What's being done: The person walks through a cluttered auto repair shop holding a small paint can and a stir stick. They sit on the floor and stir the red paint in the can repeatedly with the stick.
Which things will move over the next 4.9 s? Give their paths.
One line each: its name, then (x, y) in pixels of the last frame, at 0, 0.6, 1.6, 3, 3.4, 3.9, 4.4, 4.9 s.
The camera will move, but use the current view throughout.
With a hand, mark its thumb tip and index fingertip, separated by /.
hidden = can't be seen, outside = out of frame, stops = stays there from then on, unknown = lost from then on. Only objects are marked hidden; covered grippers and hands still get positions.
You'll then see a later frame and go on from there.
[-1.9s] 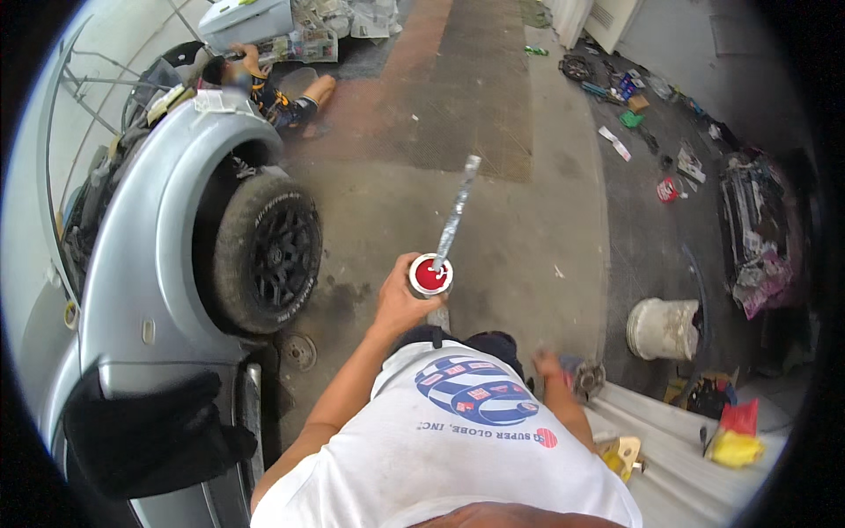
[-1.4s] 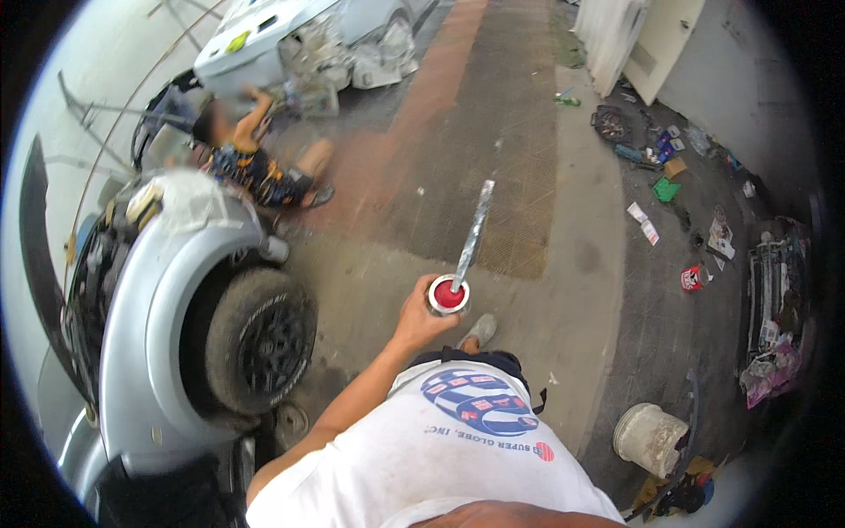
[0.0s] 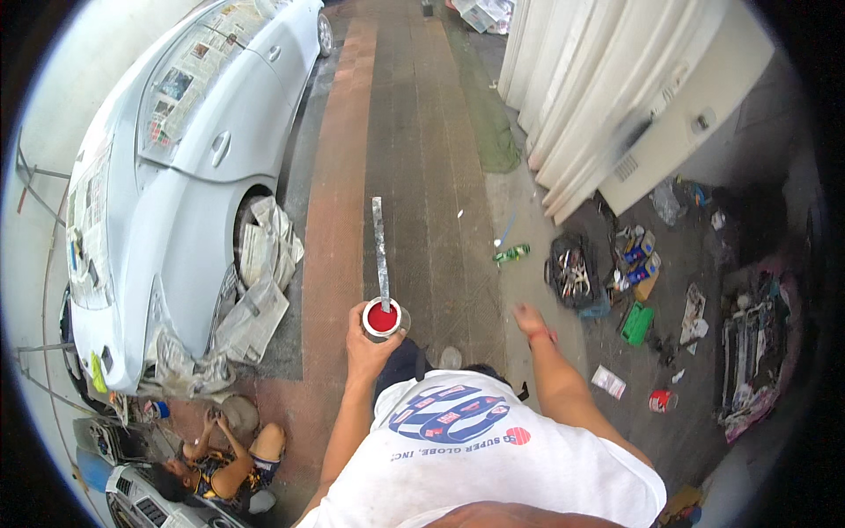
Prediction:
small metal can of red paint: (383, 319) (335, 116) (354, 14) outside outside outside stops
flat metal stir stick: (380, 253) (342, 84) (359, 2) outside outside outside outside outside
left hand: (403, 331)/(373, 306) (347, 121)/(330, 110) (361, 16)/(352, 13) outside outside outside stops
right hand: (512, 309)/(518, 303) (482, 240)/(489, 243) (402, 30)/(407, 31) (462, 11)/(476, 15) (480, 21)/(491, 30) outside/(520, 3) outside outside

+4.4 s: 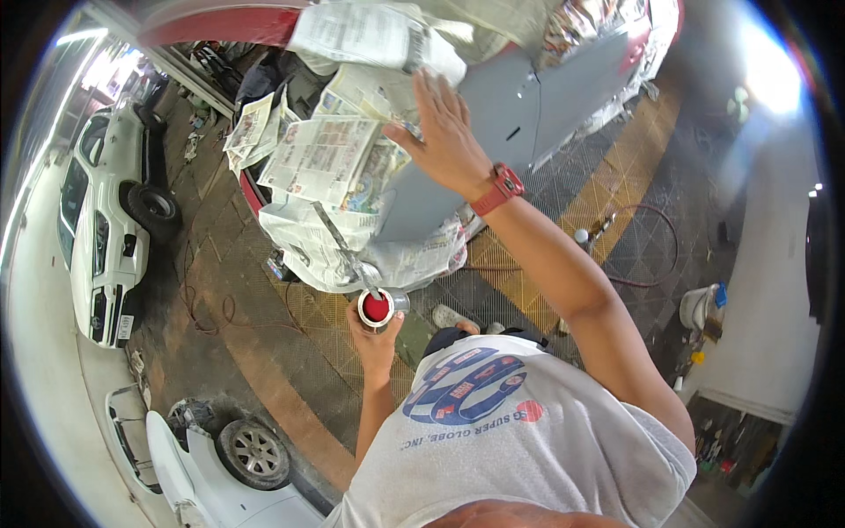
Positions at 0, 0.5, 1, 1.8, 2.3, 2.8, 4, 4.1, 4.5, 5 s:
small metal can of red paint: (379, 308) (360, 281) (351, 276) (331, 103) (313, 77) (312, 78) (307, 84) stops
flat metal stir stick: (346, 248) (333, 233) (319, 231) (270, 37) (258, 36) (249, 46) (231, 71) (227, 75) (223, 69) (221, 70)
left hand: (400, 314)/(367, 297) (379, 288)/(350, 274) (371, 278)/(340, 271) (366, 100)/(308, 103) (338, 67)/(286, 78) (334, 71)/(289, 79) (332, 78)/(283, 86) (331, 79)/(282, 86) stops
right hand: (381, 133)/(420, 73) (204, 87)/(240, 10) (253, 88)/(275, 17) (268, 38)/(271, 59) (224, 19)/(235, 35) (206, 25)/(221, 37) (185, 52)/(207, 54) (183, 55)/(204, 59) (186, 52)/(204, 59) (184, 50)/(188, 70)

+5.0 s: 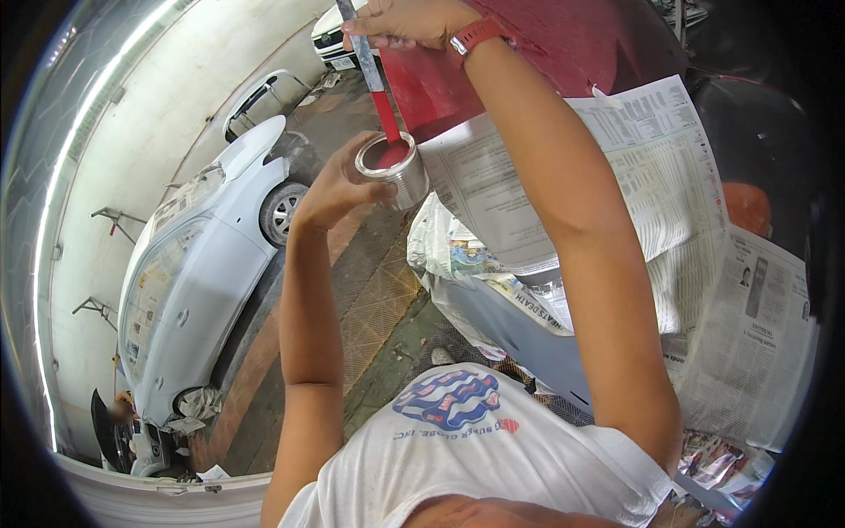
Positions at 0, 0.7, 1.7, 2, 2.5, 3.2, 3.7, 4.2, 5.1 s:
small metal can of red paint: (392, 168) (392, 169) (393, 169) (392, 169) (397, 167) (323, 294) (257, 340) (233, 346) (187, 385)
flat metal stir stick: (371, 73) (367, 71) (371, 68) (368, 68) (369, 75) (284, 254) (236, 308) (211, 324) (177, 381)
left hand: (393, 193)/(393, 140) (395, 197)/(392, 141) (394, 201)/(393, 136) (395, 197)/(396, 140) (396, 199)/(398, 136) (325, 318)/(325, 276) (262, 350)/(253, 333) (238, 348)/(228, 344) (190, 381)/(186, 389)
right hand: (336, 35)/(342, 51) (335, 38)/(338, 54) (339, 16)/(365, 37) (337, 25)/(346, 42) (336, 38)/(349, 55) (283, 276)/(293, 271) (237, 326)/(239, 324) (213, 334)/(218, 335) (208, 350)/(214, 347)

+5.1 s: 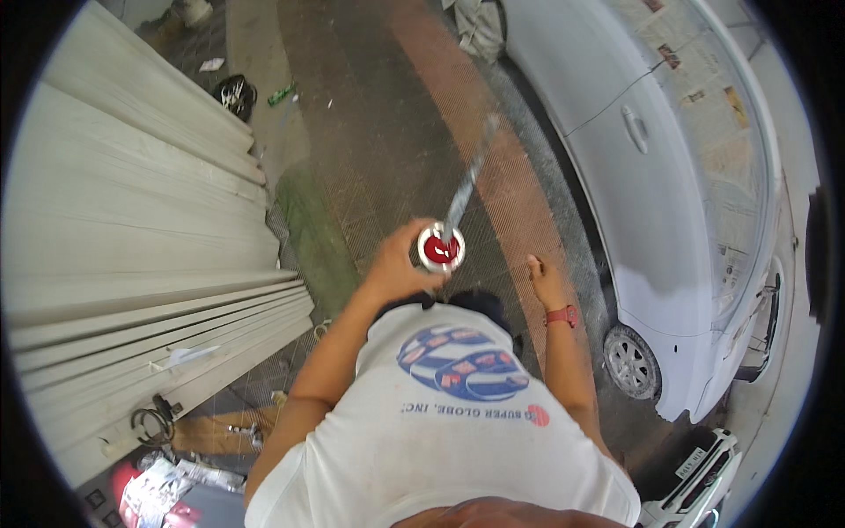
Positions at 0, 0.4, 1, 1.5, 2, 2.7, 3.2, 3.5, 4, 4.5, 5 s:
small metal can of red paint: (440, 248) (375, 96) outside outside outside outside outside outside outside outside outside
flat metal stir stick: (470, 178) (371, 45) outside outside outside outside outside outside outside outside outside
left hand: (443, 275)/(432, 227) (391, 108)/(367, 84) outside outside outside outside outside outside outside outside outside
right hand: (527, 260)/(529, 260) (531, 288)/(538, 292) outside (478, 77)/(483, 77) outside outside outside outside outside outside outside

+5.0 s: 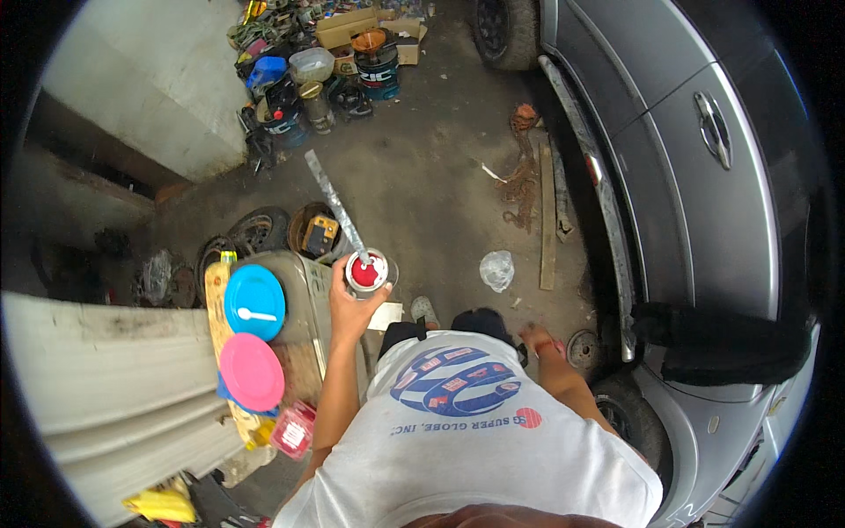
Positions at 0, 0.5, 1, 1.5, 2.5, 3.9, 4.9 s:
small metal can of red paint: (368, 272) (367, 103) (383, 16) outside outside outside outside
flat metal stir stick: (337, 207) (344, 67) outside outside outside outside outside
left hand: (389, 286)/(358, 258) (381, 110)/(358, 96) (394, 21)/(376, 13) outside outside outside outside
right hand: (515, 337)/(518, 332) (528, 270)/(533, 276) (454, 25)/(457, 25) (505, 106)/(512, 117) outside outside outside

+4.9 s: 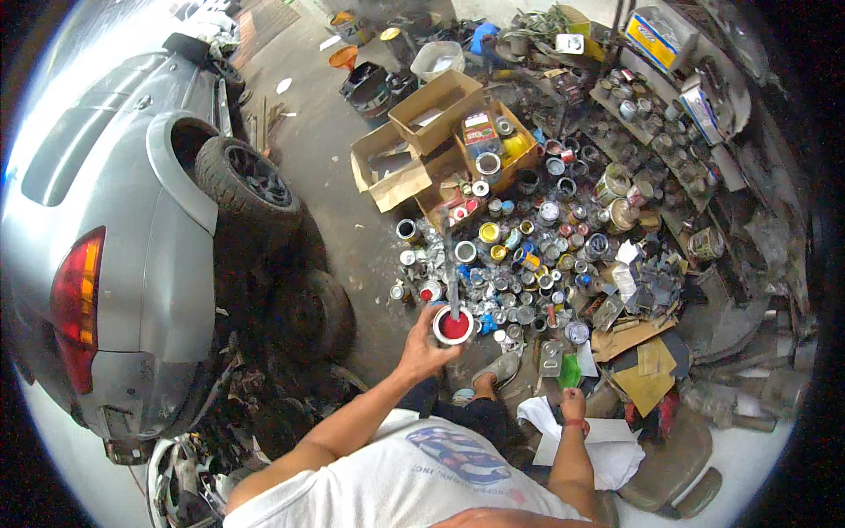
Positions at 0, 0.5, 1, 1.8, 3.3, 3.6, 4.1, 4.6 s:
small metal can of red paint: (453, 326) (419, 333) (429, 326) (442, 316) (458, 335) stops
flat metal stir stick: (452, 280) (396, 293) (414, 297) (441, 303) (467, 327) (466, 326) (467, 321) (478, 317)
left hand: (462, 343)/(446, 309) (432, 344)/(410, 319) (412, 313)/(391, 296) (449, 326)/(434, 306) (463, 346)/(452, 327) stops
right hand: (561, 389)/(564, 390) (472, 358)/(476, 354) (466, 321)/(469, 312) (468, 294)/(467, 286) (453, 334)/(462, 331) (453, 334)/(462, 332) (454, 334)/(457, 329) (476, 309)/(474, 312)

